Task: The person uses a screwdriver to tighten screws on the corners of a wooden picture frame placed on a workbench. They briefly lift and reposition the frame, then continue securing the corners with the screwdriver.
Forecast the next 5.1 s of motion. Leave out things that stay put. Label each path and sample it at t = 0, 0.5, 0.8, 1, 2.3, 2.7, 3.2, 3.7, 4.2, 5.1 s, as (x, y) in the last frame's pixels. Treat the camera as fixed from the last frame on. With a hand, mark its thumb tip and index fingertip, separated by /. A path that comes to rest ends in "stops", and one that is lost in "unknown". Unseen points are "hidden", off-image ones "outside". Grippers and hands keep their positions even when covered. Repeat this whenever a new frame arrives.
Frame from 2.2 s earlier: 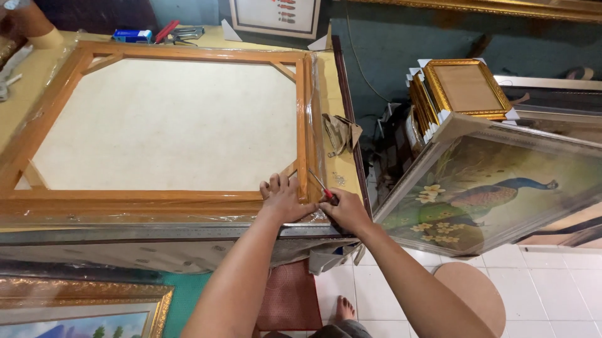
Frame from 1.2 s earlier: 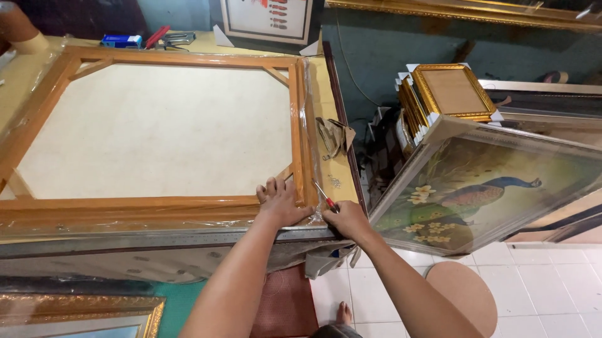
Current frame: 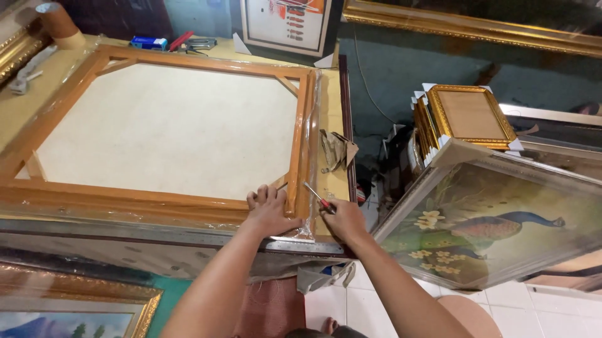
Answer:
red-handled screwdriver: (323, 202) (318, 216) (330, 198) (343, 203) (306, 222) (302, 222) (304, 220) (309, 215) (321, 220) (318, 254)
left hand: (306, 221)/(282, 207) (303, 221)/(281, 206) (302, 222)/(281, 206) (302, 221)/(281, 206) (296, 222)/(282, 206) (294, 221)/(281, 207) (300, 227)/(283, 208) (301, 226)/(282, 210) (306, 235)/(281, 208) (304, 229)/(283, 207)
right hand: (323, 214)/(322, 208) (316, 229)/(320, 223) (322, 211)/(328, 208) (328, 207)/(338, 207) (308, 231)/(309, 225) (308, 230)/(306, 220) (310, 229)/(313, 222) (307, 230)/(308, 225) (311, 235)/(319, 223) (321, 266)/(317, 247)

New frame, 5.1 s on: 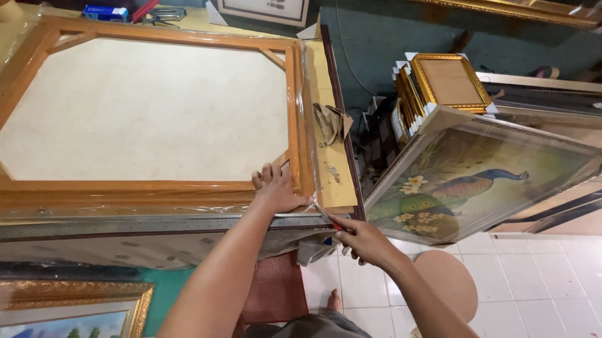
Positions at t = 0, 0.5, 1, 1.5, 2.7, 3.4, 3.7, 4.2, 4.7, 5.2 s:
red-handled screwdriver: (334, 223) (329, 224) (329, 221) (330, 223) (317, 226) (320, 196) (323, 189) (326, 199) (331, 189) (357, 164)
right hand: (340, 234)/(331, 218) (328, 237)/(322, 211) (329, 235)/(323, 214) (329, 237)/(321, 211) (311, 233)/(314, 226) (312, 209)/(320, 205) (315, 201)/(320, 203) (319, 210)/(321, 208) (323, 194)/(329, 202) (342, 172)/(345, 174)

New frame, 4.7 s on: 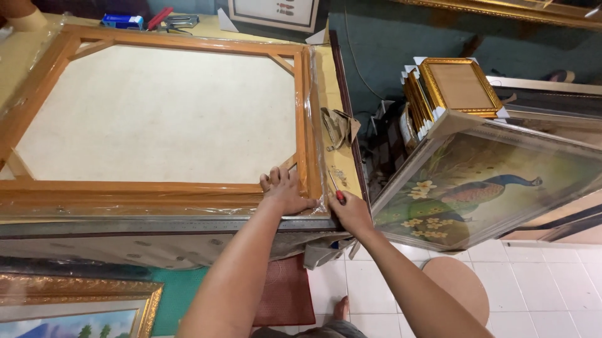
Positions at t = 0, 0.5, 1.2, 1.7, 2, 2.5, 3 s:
red-handled screwdriver: (338, 192) (364, 168) (347, 163) (355, 162) (321, 199) (320, 194) (330, 192)
left hand: (318, 204)/(295, 185) (319, 205)/(294, 188) (322, 201)/(293, 185) (316, 197)/(293, 186) (295, 212)/(293, 188) (292, 233)/(295, 198) (295, 236)/(298, 197)
right hand: (330, 197)/(336, 205) (348, 176)/(351, 177) (336, 182)/(347, 168) (341, 171)/(342, 170) (320, 210)/(316, 196) (316, 212)/(318, 197) (319, 207)/(326, 198)

